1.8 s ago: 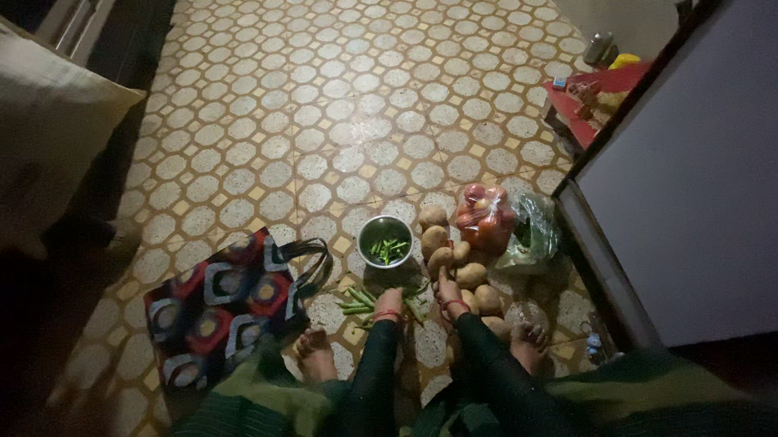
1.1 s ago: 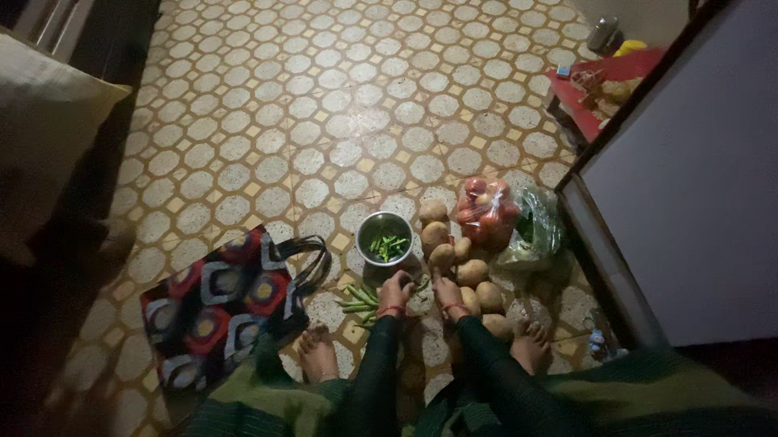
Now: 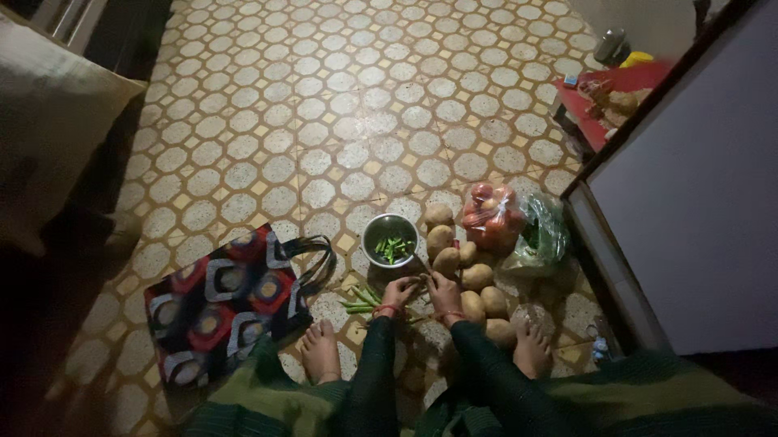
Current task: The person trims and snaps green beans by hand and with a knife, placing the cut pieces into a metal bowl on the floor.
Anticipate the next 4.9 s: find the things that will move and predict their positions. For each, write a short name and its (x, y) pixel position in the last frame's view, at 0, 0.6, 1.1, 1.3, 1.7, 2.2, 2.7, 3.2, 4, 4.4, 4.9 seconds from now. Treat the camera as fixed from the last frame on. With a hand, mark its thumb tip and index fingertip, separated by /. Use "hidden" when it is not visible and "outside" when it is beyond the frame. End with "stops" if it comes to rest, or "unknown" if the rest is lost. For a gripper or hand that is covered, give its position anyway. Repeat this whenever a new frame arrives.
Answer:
long dark knife: (425, 267) (426, 266) (429, 269) (426, 267) (429, 263) (427, 253) (422, 243) (413, 236) (409, 229) (402, 222) (403, 227)
green bean: (411, 282) (398, 264) (407, 263) (409, 263) (410, 260) (407, 255) (399, 248) (397, 247) (412, 230) stops
left hand: (422, 281)/(422, 273) (403, 262)/(403, 255) (391, 254)/(391, 250) (396, 255)/(394, 250) (404, 249)/(403, 247) (404, 243)/(399, 243) (396, 241)/(384, 235) (372, 239)/(374, 242) (408, 233)/(404, 225) (398, 235)/(390, 224) (403, 236)/(400, 222)
right hand: (425, 275)/(429, 273) (425, 270)/(423, 281) (429, 265)/(423, 284) (429, 262)/(421, 277) (432, 257)/(424, 264) (429, 251)/(423, 267) (422, 248)/(415, 267) (419, 239)/(410, 264) (417, 237)/(413, 237) (404, 228)/(402, 245) (409, 233)/(402, 240)

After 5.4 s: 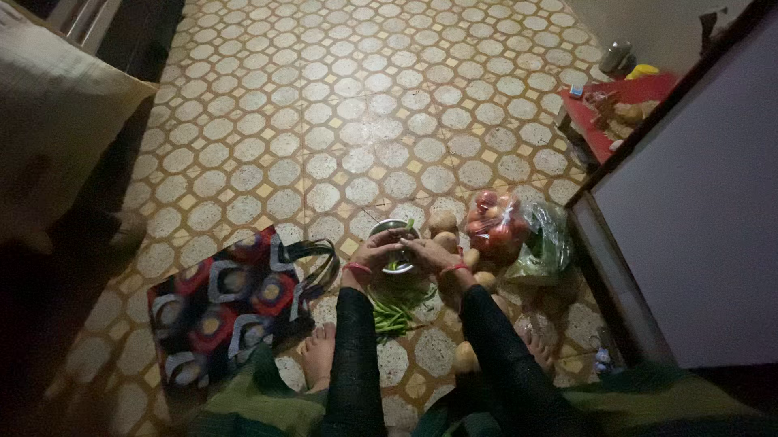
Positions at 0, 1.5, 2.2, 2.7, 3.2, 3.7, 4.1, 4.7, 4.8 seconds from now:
long dark knife: (396, 233) (416, 217) (437, 201) (426, 196) (424, 195) (424, 194) (422, 193) (413, 217) (413, 218)
green bean: hidden hidden (409, 222) (421, 209) (417, 210) (419, 203) (418, 202) (393, 206) (394, 206)
left hand: (398, 247)/(406, 232) (402, 294)/(400, 294) (407, 225)/(413, 217) (419, 209)/(423, 207) (419, 211)/(424, 210) (422, 208)/(426, 205) (415, 210)/(419, 199) (368, 193)/(363, 187) (367, 194)/(363, 188)
right hand: (405, 240)/(401, 252) (425, 223)/(423, 241) (439, 212)/(436, 225) (427, 210)/(425, 212) (427, 207)/(425, 213) (429, 203)/(423, 206) (428, 204)/(428, 206) (423, 225)/(429, 226) (419, 228)/(432, 224)

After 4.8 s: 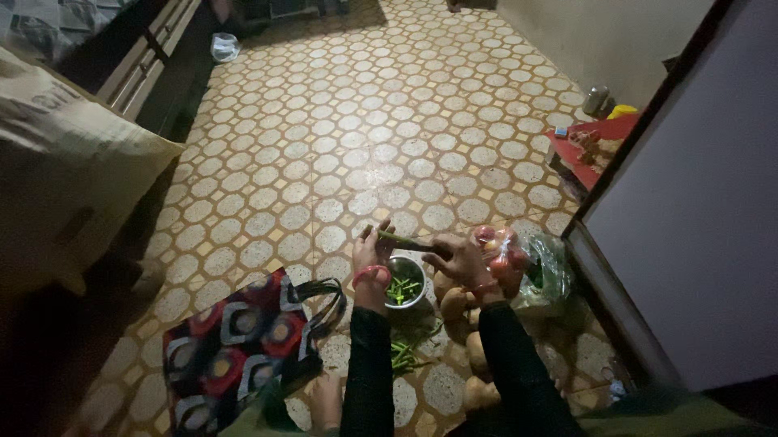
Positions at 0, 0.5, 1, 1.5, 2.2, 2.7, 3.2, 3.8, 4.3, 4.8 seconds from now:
long dark knife: (416, 248) (419, 227) (414, 241) (403, 236) (409, 239) (412, 241) (403, 233) (404, 228) (412, 247) (428, 234)
green bean: (399, 239) (412, 235) hidden hidden hidden hidden hidden hidden (399, 259) (403, 245)
left hand: (373, 230)/(370, 225) (415, 228)/(419, 228) (404, 234)/(411, 235) (392, 229)/(400, 227) (397, 231)/(405, 229) (400, 232)/(407, 232) (393, 227)/(400, 224) (398, 226)/(405, 225) (337, 375)/(335, 364) (337, 375)/(336, 359)
right hand: (422, 257)/(434, 253) (430, 237)/(433, 236) (449, 203)/(459, 182) (447, 206)/(455, 189) (458, 197)/(463, 178) (454, 193)/(456, 176) (462, 197)/(463, 183) (415, 245)/(417, 237) (419, 262)/(413, 265) (424, 250)/(413, 255)

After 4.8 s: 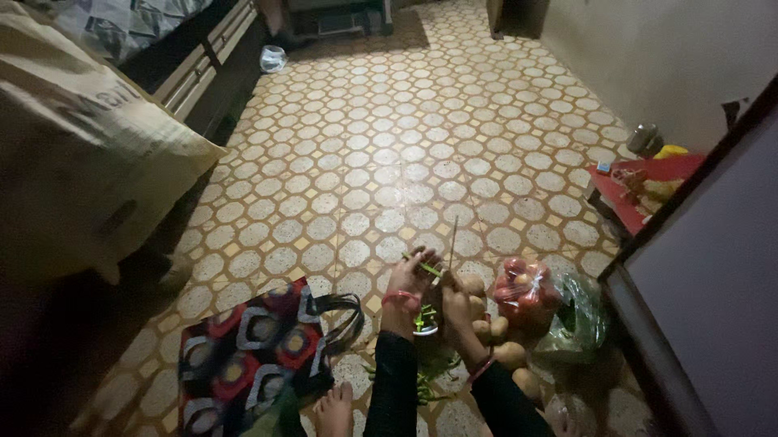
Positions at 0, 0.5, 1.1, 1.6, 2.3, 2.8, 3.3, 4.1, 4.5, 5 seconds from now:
long dark knife: (451, 257) (459, 263) (458, 273) (448, 322) (447, 329) (455, 256) (452, 252) (438, 256) (436, 256) (470, 250)
green bean: (424, 266) (432, 256) (432, 265) (416, 259) (429, 264) (459, 268) (463, 264) (444, 269) (435, 269) (439, 266)
left hand: (345, 392)/(345, 375) (345, 391)/(343, 377) (338, 397)/(338, 383) (341, 396)/(336, 384) (338, 396)/(338, 383) (343, 400)/(341, 388) stops
right hand: (446, 273)/(433, 278) (457, 274)/(444, 287) (462, 280)/(448, 295) (465, 315)/(442, 315) (446, 314)/(438, 320) (457, 271)/(442, 280) (452, 270)/(440, 277) (437, 290)/(440, 263) (432, 283)/(435, 263) (453, 261)/(462, 263)

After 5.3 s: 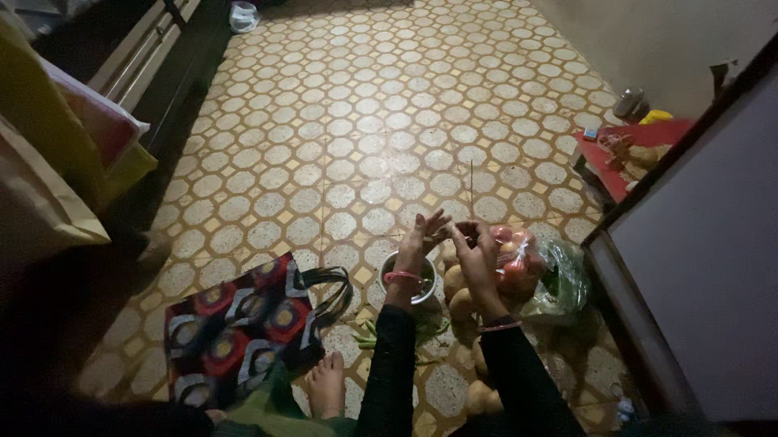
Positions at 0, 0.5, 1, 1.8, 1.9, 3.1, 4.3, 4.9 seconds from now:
long dark knife: (472, 209) (458, 226) (429, 224) (450, 221) (450, 221) (460, 226) (426, 277) (419, 320)
green bean: hidden hidden hidden hidden hidden (445, 235) (399, 261) (398, 249)
right hand: (451, 229)/(455, 227) (443, 240)/(447, 238) (422, 248)/(429, 238) (437, 239)/(445, 236) (438, 239)/(445, 236) (455, 230)/(448, 237) (428, 271)/(415, 285) (427, 303)/(413, 313)

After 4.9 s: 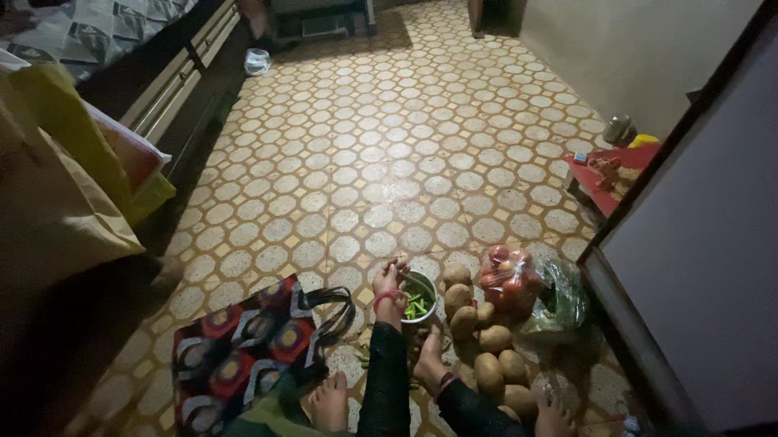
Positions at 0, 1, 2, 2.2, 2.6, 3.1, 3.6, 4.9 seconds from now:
long dark knife: (425, 336) (428, 316) (439, 311) (439, 313) (440, 320) (437, 293) (437, 273) (445, 260)
green bean: (404, 268) (423, 280) (433, 286) (432, 285) (434, 285) (443, 286) (447, 282) hidden
right hand: (432, 320)/(419, 330) (443, 293)/(430, 301) (453, 297)/(439, 312) (451, 306)/(434, 314) (446, 313)/(433, 322) (440, 284)/(426, 284) (439, 276)/(433, 291) (454, 262)/(453, 288)

